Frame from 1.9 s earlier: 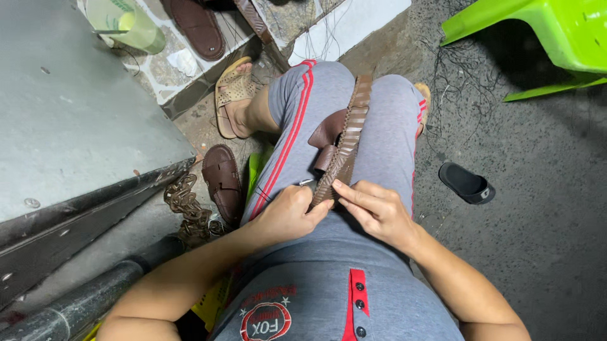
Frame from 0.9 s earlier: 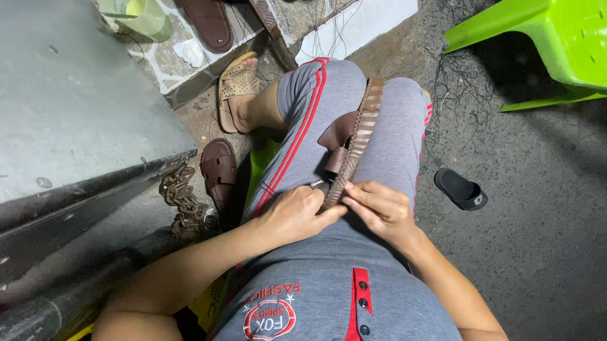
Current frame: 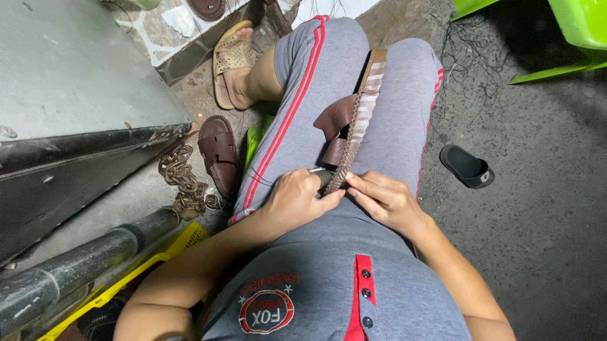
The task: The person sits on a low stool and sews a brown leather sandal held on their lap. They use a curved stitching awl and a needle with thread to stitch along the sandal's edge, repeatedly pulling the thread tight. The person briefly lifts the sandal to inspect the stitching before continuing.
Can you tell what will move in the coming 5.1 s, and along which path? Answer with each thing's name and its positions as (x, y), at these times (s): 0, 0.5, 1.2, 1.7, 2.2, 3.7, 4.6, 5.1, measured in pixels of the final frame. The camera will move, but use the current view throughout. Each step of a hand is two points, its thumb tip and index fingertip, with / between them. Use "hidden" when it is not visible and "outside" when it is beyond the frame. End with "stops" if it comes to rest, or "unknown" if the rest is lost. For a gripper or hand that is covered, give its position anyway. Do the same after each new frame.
brown leather sandal: (353, 121) (350, 118) (354, 107) (350, 121) (350, 121) (349, 115) stops
wooden-handled stitching awl: hidden hidden (355, 170) (391, 189) (375, 177) hidden hidden hidden
dark sewing thread: hidden hidden hidden (362, 164) (306, 170) hidden hidden hidden
left hand: (342, 195)/(319, 191) (337, 191)/(310, 195) (338, 189)/(312, 187) (305, 154)/(294, 160) (273, 160)/(265, 174) (331, 174)/(304, 193) (330, 178)/(304, 190) (330, 177)/(305, 187)
right hand: (352, 190)/(343, 179) (359, 190)/(340, 175) (380, 199)/(362, 177) (384, 195)/(378, 170) (356, 182)/(358, 167) (353, 184)/(338, 164) (345, 176)/(336, 166) (340, 172)/(333, 161)

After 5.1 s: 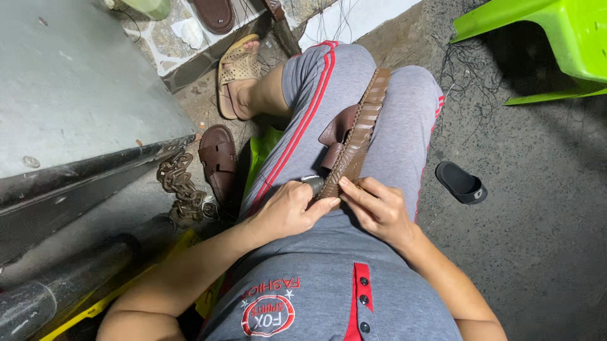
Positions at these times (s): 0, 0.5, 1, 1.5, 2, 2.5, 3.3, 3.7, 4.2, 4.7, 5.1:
brown leather sandal: (354, 134) (358, 141) (359, 142) (356, 141) (356, 143) (363, 135) (361, 132) (365, 128) (358, 133) (365, 146) (441, 121)
wooden-handled stitching awl: hidden (343, 192) (344, 195) (346, 198) (347, 201) (384, 211) (397, 213) (432, 207) (467, 202) (495, 197) (587, 121)
dark sewing thread: hidden (314, 192) hidden hidden hidden (357, 206) (357, 200) (376, 194) (378, 202) (387, 180) (414, 113)
left hand: (336, 199)/(311, 206) (302, 193)/(300, 204) (324, 221)/(327, 220) (320, 199)/(313, 196) (336, 202)/(330, 199) (360, 216)/(369, 186) (369, 212)/(371, 190) (367, 201)/(374, 185) (338, 188)/(350, 172) (389, 159)/(365, 125) (425, 192)/(418, 193)
right hand: (346, 194)/(339, 183) (351, 202)/(347, 193) (351, 206)/(345, 197) (353, 207)/(345, 195) (377, 221)/(353, 206) (405, 232)/(386, 211) (389, 222)/(389, 200) (419, 208)/(411, 200) (597, 231)/(587, 234) (476, 203)/(486, 194) (551, 113)/(548, 92)

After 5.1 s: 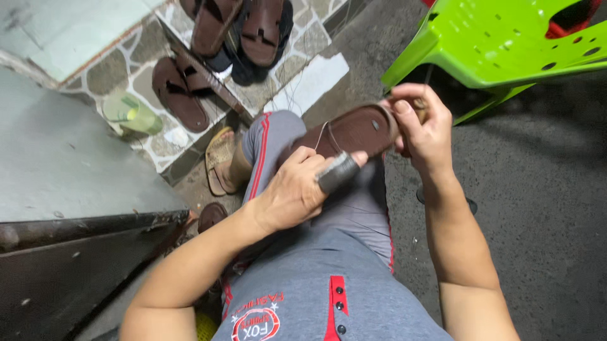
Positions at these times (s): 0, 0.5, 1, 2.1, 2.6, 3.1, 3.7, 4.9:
brown leather sandal: (346, 135) (331, 120) (350, 96) outside (325, 183) (306, 191) (309, 181) (313, 186)
wooden-handled stitching awl: (420, 104) (397, 108) (437, 95) outside (344, 133) (314, 134) (335, 172) (330, 172)
dark sewing thread: (325, 135) (318, 120) (339, 149) hidden (278, 170) stops
left hand: (334, 180)/(330, 183) (317, 161)/(313, 164) (279, 211)/(277, 206) (281, 152)/(274, 152) unknown
right hand: (395, 106)/(391, 95) (364, 119)/(375, 101) (406, 89)/(417, 85) outside (334, 146)/(333, 132) (298, 144)/(301, 139) (341, 182)/(330, 165) (351, 189)/(330, 174)

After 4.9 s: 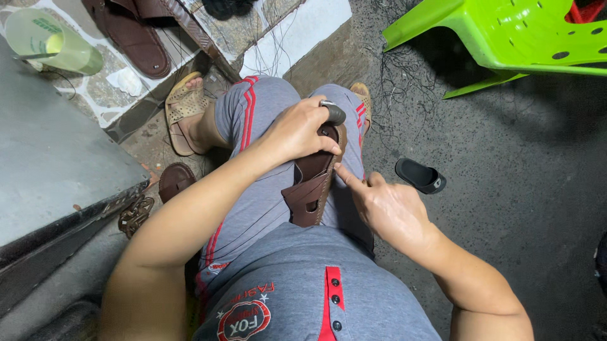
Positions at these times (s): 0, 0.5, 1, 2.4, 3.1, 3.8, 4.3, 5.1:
brown leather sandal: (315, 178) (313, 176) (318, 168) (326, 170) (324, 165) (320, 171) stops
wooden-handled stitching awl: (340, 169) (335, 169) (329, 169) (374, 184) (356, 197) hidden hidden (361, 173)
dark sewing thread: (301, 172) (301, 172) (276, 177) (356, 176) (334, 195) (321, 171) (354, 176) (308, 169)
left hand: (340, 155)/(326, 127) (341, 156)/(324, 127) (311, 211)/(290, 214) (321, 151)/(318, 162) (337, 184)/(324, 186) (314, 171)/(316, 183) (310, 173)/(301, 175) (327, 53)/(328, 85)
right hand: (362, 192)/(339, 170) (348, 185)/(333, 171) (341, 186)/(331, 174) (401, 197)/(376, 180) (331, 198)/(335, 198) (348, 194)/(338, 186) (467, 143)/(465, 136) (338, 182)/(337, 180)

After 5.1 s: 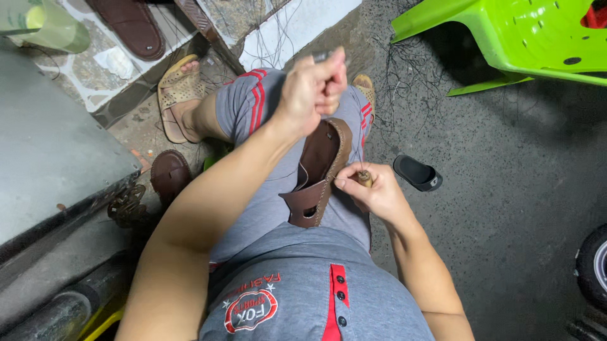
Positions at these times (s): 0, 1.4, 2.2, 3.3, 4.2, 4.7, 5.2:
wooden-handled stitching awl: (363, 175) (342, 177) (338, 167) (333, 165) (367, 193) (350, 210) (338, 185)
dark sewing thread: (308, 169) (310, 171) (310, 171) (319, 166) (335, 182) (261, 159) (261, 157)
left hand: (338, 48)/(336, 83) (337, 163)/(341, 130) (344, 158)/(326, 131) (314, 167)/(306, 168) (317, 176)/(311, 173) (331, 186)/(316, 188) (323, 176)/(315, 190)
right hand: (339, 183)/(338, 181) (359, 197)/(343, 178) (351, 187)/(339, 174) (352, 181)/(335, 168) (343, 192)/(345, 187) (332, 209)/(335, 207) (343, 203)/(340, 186)

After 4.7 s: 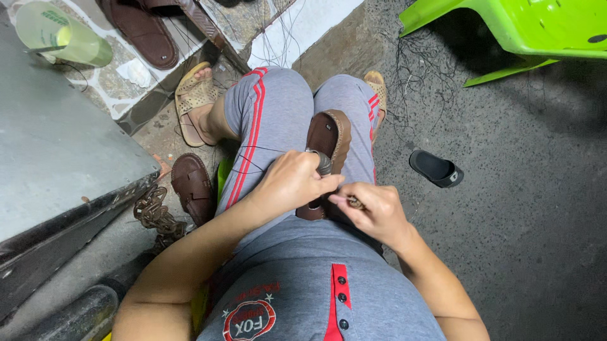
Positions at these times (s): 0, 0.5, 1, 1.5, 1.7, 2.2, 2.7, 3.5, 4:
brown leather sandal: (327, 156) (326, 164) (324, 168) (325, 167) (327, 168) (320, 172) stops
wooden-handled stitching awl: (353, 201) (341, 177) (571, 127) (484, 140) (451, 145) (371, 157) (383, 167) (350, 162) (346, 163)
dark sewing thread: (266, 153) (265, 152) (390, 150) (341, 166) (365, 170) (318, 154) (270, 117) (288, 147) (321, 160)
left hand: (334, 178)/(320, 181) (326, 168)/(318, 183) (317, 154)/(321, 139) (319, 169)/(308, 171) (321, 171)/(305, 171) (313, 58)/(321, 87) (345, 145)/(353, 158) (227, 106)/(214, 90) (344, 150)/(323, 126)
right hand: (335, 200)/(338, 199) (347, 195)/(344, 178) (593, 116)/(574, 109) (579, 127)/(591, 107) (406, 165)/(411, 140) (346, 164)/(346, 167) (355, 177)/(356, 176) (362, 186)/(354, 161) (364, 184)/(346, 164)

